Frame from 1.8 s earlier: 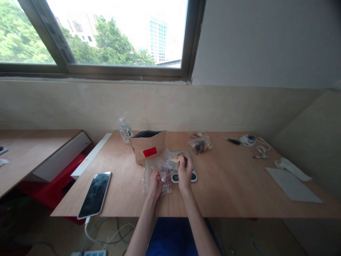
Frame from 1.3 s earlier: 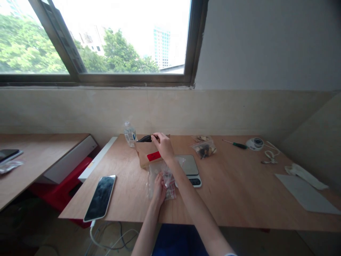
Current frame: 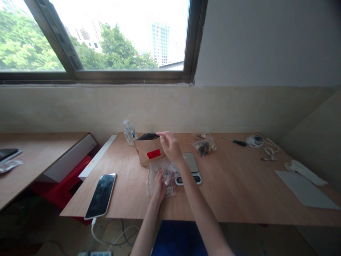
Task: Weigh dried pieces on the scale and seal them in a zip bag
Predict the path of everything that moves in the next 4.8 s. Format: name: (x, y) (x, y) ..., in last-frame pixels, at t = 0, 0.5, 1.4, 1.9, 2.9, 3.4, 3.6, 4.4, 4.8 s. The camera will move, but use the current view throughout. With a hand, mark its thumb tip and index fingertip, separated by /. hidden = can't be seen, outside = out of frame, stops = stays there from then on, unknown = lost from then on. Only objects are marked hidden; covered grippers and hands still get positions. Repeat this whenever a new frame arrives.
clear zip bag: (170, 171) (173, 166) (177, 172) (172, 167) (182, 166) (183, 175) (178, 182) (165, 179) (163, 174)
left hand: (164, 170)/(165, 170) (165, 172)/(165, 172) (166, 173)/(166, 172) (165, 171)/(164, 169) (169, 171)/(169, 170) (168, 173)/(170, 169) (173, 171)/(173, 169) (159, 174)/(156, 171) (167, 177)/(166, 168)
right hand: (162, 137)/(157, 136) (175, 173)/(172, 172) (169, 176)/(171, 173) (183, 178)/(185, 174) (175, 174)/(188, 168) (192, 172)/(191, 175) (184, 175)/(181, 175) (195, 153)/(193, 154) (199, 156)/(200, 151)

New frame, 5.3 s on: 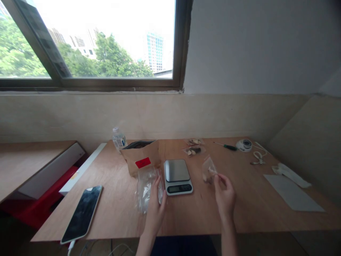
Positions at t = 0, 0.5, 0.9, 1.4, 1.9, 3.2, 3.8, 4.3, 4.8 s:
clear zip bag: (209, 171) (181, 198) (161, 196) (163, 204) (165, 204) (161, 173) (152, 175) (153, 176) (156, 175)
dark dried pieces: hidden hidden hidden hidden hidden (161, 175) (152, 174) (159, 172) (162, 160)
left hand: (165, 192)/(161, 177) (172, 195)/(171, 198) (161, 192)/(162, 196) (163, 194)/(165, 200) (166, 195)/(169, 202) (161, 181)/(162, 178) (158, 182)/(157, 180) (158, 181)/(158, 175) (158, 181)/(157, 178)
right hand: (216, 176)/(216, 175) (193, 184)/(193, 179) (164, 197)/(159, 189) (165, 200)/(158, 195) (169, 198)/(167, 198) (170, 161)/(170, 161) (150, 178)/(148, 170) (159, 176)/(154, 169) (161, 166)/(159, 156)

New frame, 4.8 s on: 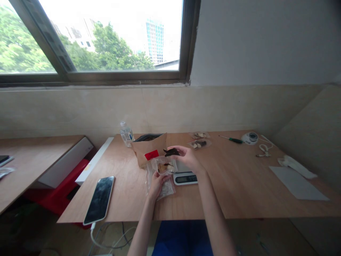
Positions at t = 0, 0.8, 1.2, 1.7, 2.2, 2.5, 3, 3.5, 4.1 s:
right hand: (171, 157)/(168, 149) (165, 143)/(160, 144) (163, 161)/(155, 156) (161, 164)/(158, 162) (162, 164)/(160, 164) (161, 148)/(163, 150) (161, 148)/(159, 152) (170, 167)/(166, 168) (169, 169)/(167, 167)

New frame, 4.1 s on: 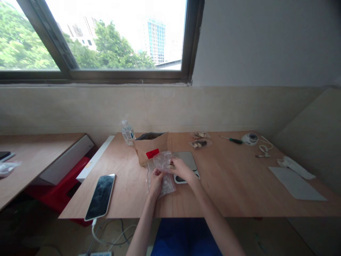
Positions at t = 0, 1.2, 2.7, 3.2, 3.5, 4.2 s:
clear zip bag: (164, 162) (163, 162) (160, 176) (161, 176) (163, 180) (163, 180)
clear zip bag: (199, 144) (199, 144) (199, 144) (200, 143) (218, 175) (187, 178)
left hand: (166, 171)/(164, 169) (166, 170)/(165, 168) (151, 167)/(143, 162) (165, 178)/(165, 169) (184, 176)/(183, 164) (188, 178)/(187, 182)
right hand: (170, 167)/(168, 165) (162, 161)/(172, 146) (194, 148)/(193, 144) (204, 145)/(203, 145) (227, 163)/(228, 164) (191, 181)/(190, 180)

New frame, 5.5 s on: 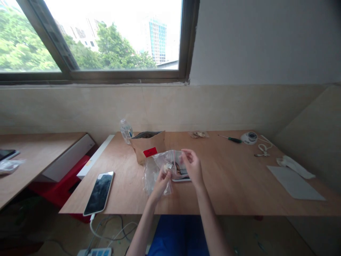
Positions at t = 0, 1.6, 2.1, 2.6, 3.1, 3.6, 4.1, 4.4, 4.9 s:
clear zip bag: (174, 165) hidden hidden (161, 164) (165, 166) (168, 164) (170, 162) (172, 161) (177, 168)
dark dried pieces: (177, 169) (170, 151) (146, 136) stops
pale dried slices: hidden hidden hidden (160, 167) (162, 166) (168, 164) (153, 134) stops
right hand: (183, 153)/(183, 152) (168, 152)/(169, 146) (147, 136)/(144, 131) (170, 155)/(166, 155) (161, 173)/(158, 160) (167, 161)/(169, 154) (157, 141)/(156, 132) (174, 158)/(179, 155) (185, 154)/(180, 159)

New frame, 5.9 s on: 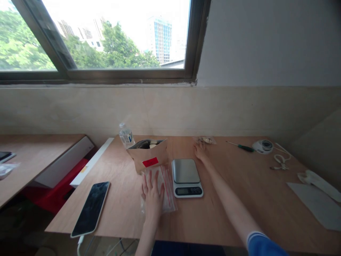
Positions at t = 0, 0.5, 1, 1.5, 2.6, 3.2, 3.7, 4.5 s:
clear zip bag: (160, 189) (153, 197) stops
clear zip bag: (206, 140) (210, 142) (200, 197) (175, 212) (170, 209) (173, 210) (174, 210) (169, 187)
left hand: (159, 185)/(156, 174) (159, 185)/(159, 177) (186, 195)/(186, 195) (178, 198)/(177, 200) (174, 191)/(176, 198) (175, 190)/(175, 200) (177, 192)/(175, 203) (162, 187)/(165, 175)
right hand: (195, 148)/(194, 146) (207, 141)/(208, 137) (211, 181)/(209, 175) (177, 202)/(172, 193) (178, 194)/(176, 205) (180, 194)/(179, 211) (180, 195)/(178, 205) (182, 171)/(182, 166)

